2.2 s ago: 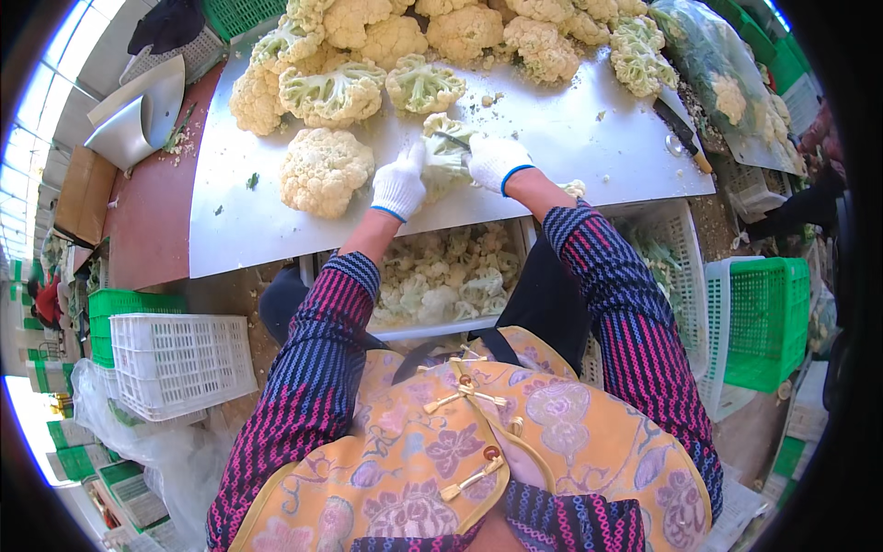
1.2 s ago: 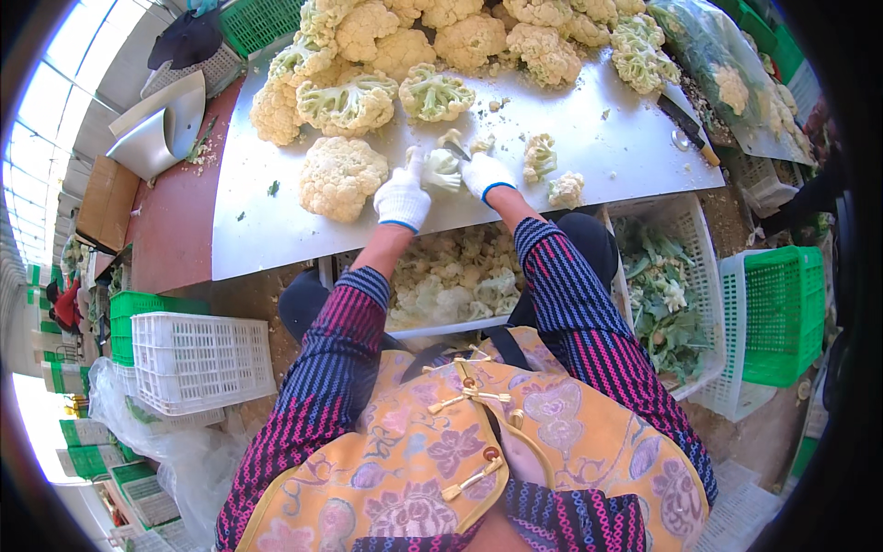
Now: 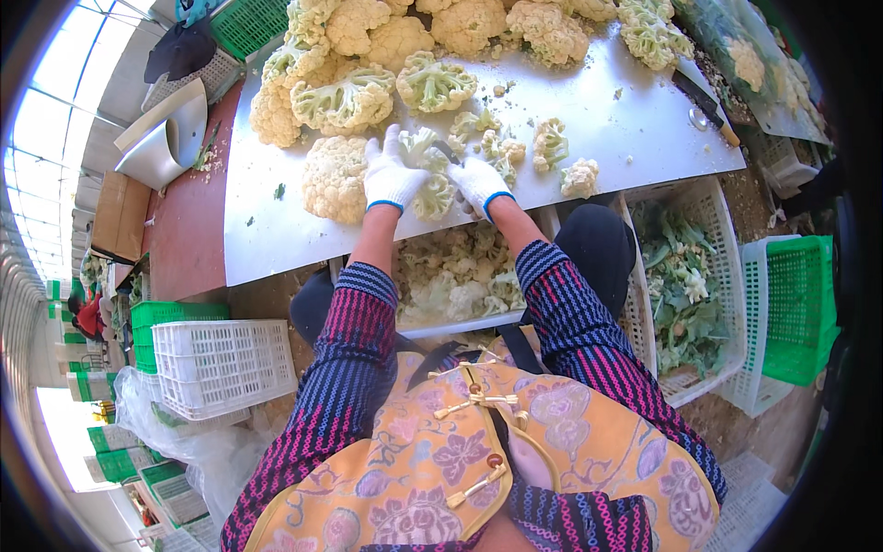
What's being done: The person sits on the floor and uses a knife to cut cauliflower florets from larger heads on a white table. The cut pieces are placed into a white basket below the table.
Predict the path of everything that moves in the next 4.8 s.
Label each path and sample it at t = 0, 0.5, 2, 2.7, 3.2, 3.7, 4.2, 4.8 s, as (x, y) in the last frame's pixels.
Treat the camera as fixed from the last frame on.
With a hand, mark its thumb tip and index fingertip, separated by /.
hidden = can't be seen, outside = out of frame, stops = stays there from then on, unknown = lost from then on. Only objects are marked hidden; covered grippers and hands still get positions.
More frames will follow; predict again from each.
small curved knife: (448, 153) hidden hidden (458, 131) (426, 171) (444, 193) (481, 189) (535, 184)
large cauliflower chunk: (425, 155) (412, 167) (405, 164) (420, 157) (416, 179) (417, 188) (453, 172) hidden
left hand: (427, 173)/(390, 128) (419, 189)/(391, 155) (385, 159)/(381, 165) (414, 177)/(384, 171) (409, 193)/(389, 191) (411, 188)/(406, 194) (427, 166)/(449, 170) (486, 178)/(472, 168)
right hand: (449, 168)/(454, 176) (414, 177)/(428, 183) (412, 184)/(429, 181) (446, 149)/(457, 152) (433, 194)/(447, 182) (440, 214)/(456, 203) (453, 208)/(461, 200) (521, 206)/(527, 213)

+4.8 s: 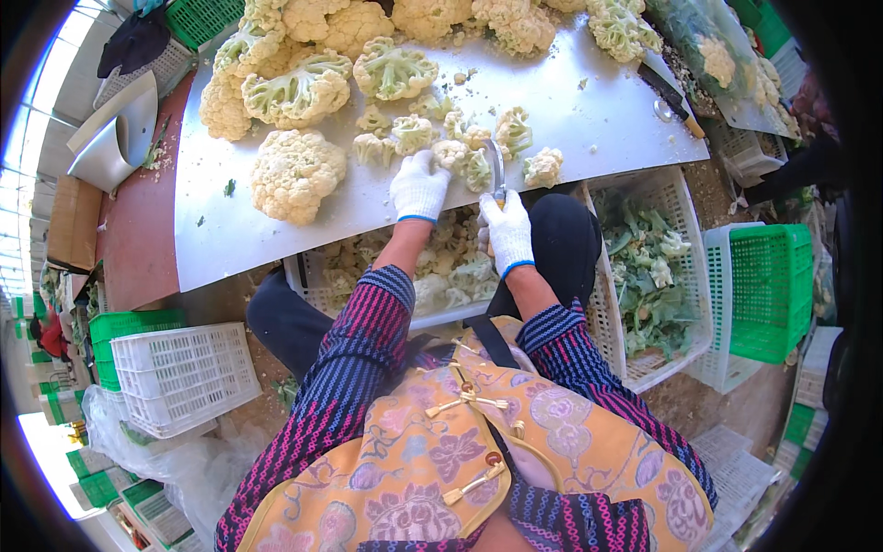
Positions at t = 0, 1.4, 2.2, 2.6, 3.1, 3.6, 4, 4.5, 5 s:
small curved knife: (497, 172) (437, 185) (414, 221) (456, 170) (454, 174) (427, 172) (428, 172) (428, 182) (422, 183)
pale green cauliflower floret: (411, 132) (411, 132) (411, 132) (411, 132) (415, 142) (412, 169) (407, 183) (392, 185) (395, 182)
white cauliflower floret: (450, 156) (397, 216) (398, 223) hidden hidden hidden hidden hidden hidden
left hand: (445, 167)/(429, 157) (380, 219)/(384, 218) (397, 232)/(396, 228) (407, 222)/(404, 210) (414, 150)/(405, 145) (410, 170)/(395, 168) (388, 175)/(385, 175) (382, 194)/(384, 178) (392, 195)/(390, 180)
right hand: (482, 196)/(488, 202) (434, 207)/(443, 208) (414, 248)/(430, 240) (449, 197)/(464, 193) (450, 204)/(470, 199) (436, 196)/(448, 185) (430, 195)/(439, 200) (433, 209)/(448, 201) (421, 208)/(440, 206)

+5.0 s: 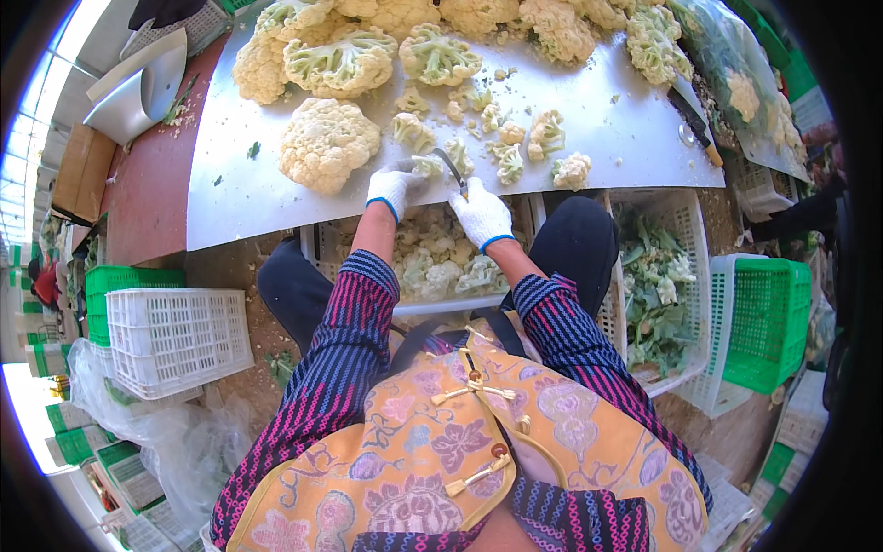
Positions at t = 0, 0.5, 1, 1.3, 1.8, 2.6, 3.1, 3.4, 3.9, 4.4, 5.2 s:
small curved knife: (454, 170) (448, 195) (476, 164) (470, 151) (461, 170) (454, 191) (447, 193) (455, 186) (494, 171) (510, 169) (531, 161)
stalked cauliflower floret: (413, 132) (413, 132) (413, 132) (425, 139) (432, 167) (432, 182) (431, 175) (434, 225) hidden hidden hidden
handful of cauliflower scraps: (475, 103) (475, 103) (475, 103) (475, 103) (475, 103) (475, 103) (475, 103) (475, 103) (475, 103) (484, 116) (487, 131)
left hand: (420, 178)/(420, 163) (396, 179)/(396, 162) (464, 113)/(461, 93) (412, 139)/(401, 140) (422, 165)/(418, 175) (416, 182)/(415, 190) (420, 175)/(418, 185) (431, 211)/(429, 204) (439, 163)/(439, 152) (468, 119)/(475, 102) (474, 144)/(479, 133)
right hand: (450, 194)/(468, 195) (454, 219)/(469, 213) (470, 180)/(480, 181) (464, 174)/(473, 171) (459, 196)/(474, 190) (453, 214)/(468, 209) (444, 216)/(461, 209) (456, 211)/(460, 211) (490, 197)/(504, 196) (503, 194)/(514, 196) (514, 186)/(519, 188)

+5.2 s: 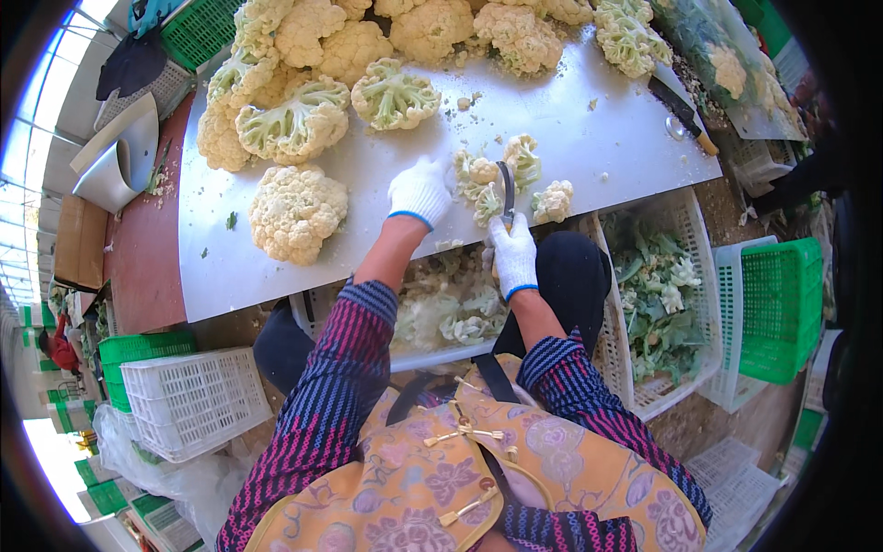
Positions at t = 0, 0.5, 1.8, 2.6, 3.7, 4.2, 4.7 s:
small curved knife: (508, 192) (455, 209) (695, 298) (482, 219) (489, 208) (473, 200) (429, 212)
small green-stemmed floret: (487, 203) (487, 203) (487, 203) (432, 223) hidden hidden hidden
small cream floret: (483, 171) (483, 171) (483, 171) (483, 171) (433, 250) (424, 229) hidden
handful of cauliflower scraps: (454, 171) (416, 212) (641, 268) hidden hidden hidden hidden
left hand: (443, 187)/(448, 172) (422, 219)/(415, 211) (639, 278)/(625, 264) (436, 228)/(422, 221) (441, 265)/(428, 249) (423, 244)/(414, 226) (441, 258)/(431, 249)
right hand: (493, 222)/(499, 222) (455, 238)/(466, 230) (674, 311)/(678, 314) (475, 253)/(481, 248) (473, 239)/(476, 236) (469, 228)/(478, 215) (431, 236)/(440, 227)

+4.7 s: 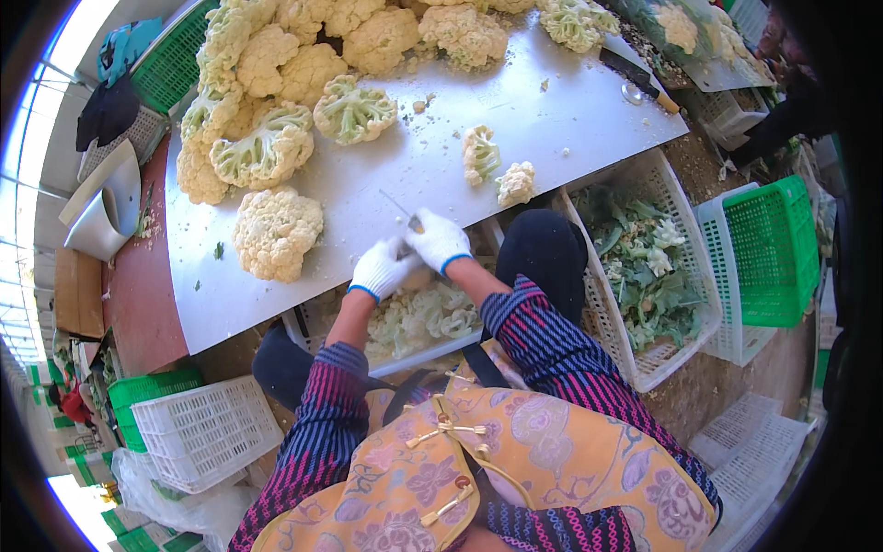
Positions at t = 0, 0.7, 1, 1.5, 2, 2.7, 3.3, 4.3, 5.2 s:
small curved knife: (404, 213) (448, 209) (426, 248) (416, 243) (418, 225) (419, 243) (445, 239) (393, 250) (474, 145)
round cauliflower floret: (515, 184) (515, 184) (515, 184) (515, 184) (515, 184) (515, 184) (515, 184) (515, 184) (435, 184)
elongated cauliflower floret: (479, 153) (401, 201) (391, 223) (391, 225) (372, 240) hidden hidden hidden hidden
left hand: (421, 255)/(411, 249) (397, 209)/(384, 213) (395, 235)/(384, 237) (392, 235)/(385, 233) (373, 247)/(369, 243) (371, 245)/(365, 236) (375, 238)/(374, 228) (379, 274)/(374, 267) (429, 192)/(413, 178)
right hand: (409, 236)/(417, 226) (444, 245)/(455, 239) (419, 263)/(436, 251) (406, 262)/(425, 254) (418, 247)/(427, 252) (420, 266)/(432, 272) (451, 266)/(451, 265) (398, 274)/(411, 274) (472, 174)/(476, 171)

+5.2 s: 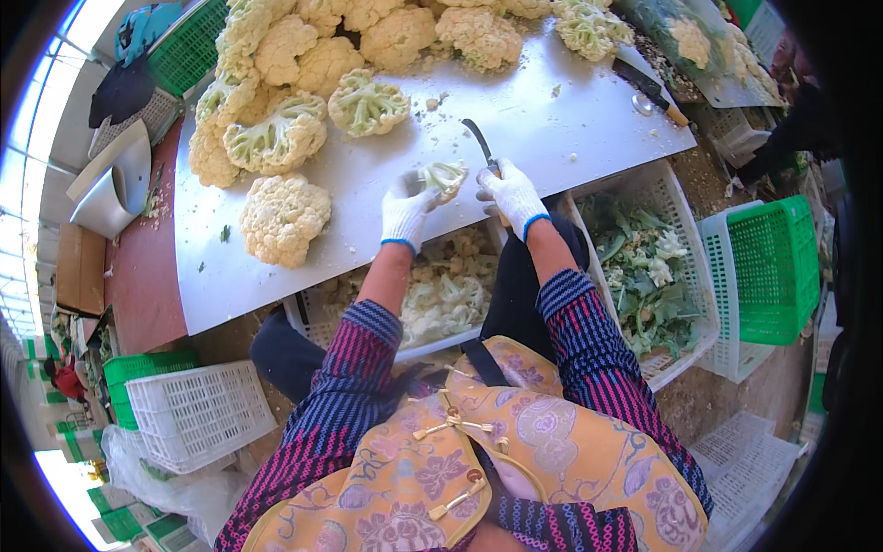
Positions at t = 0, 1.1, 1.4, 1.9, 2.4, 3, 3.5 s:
small curved knife: (483, 145) (405, 208) (401, 243) (439, 170) (441, 207) (450, 167) (411, 190)
small halved cauliflower head: (368, 103) (368, 103) (368, 103) (368, 103) (369, 102) (389, 187) (383, 205)
round cauliflower floret: (443, 179) (382, 227) (375, 236) (375, 226) hidden hidden hidden
left hand: (436, 188)/(422, 173) (376, 236)/(369, 226) (377, 240)/(367, 232) (396, 223)/(376, 211) (371, 117)/(352, 126) (408, 208)/(386, 202) (380, 223)/(366, 192)
right hand: (480, 173)/(484, 170) (405, 232)/(417, 240) (397, 257)/(413, 254) (435, 193)/(447, 197) (447, 231)/(452, 229) (448, 185)/(444, 188) (415, 216)/(435, 214)

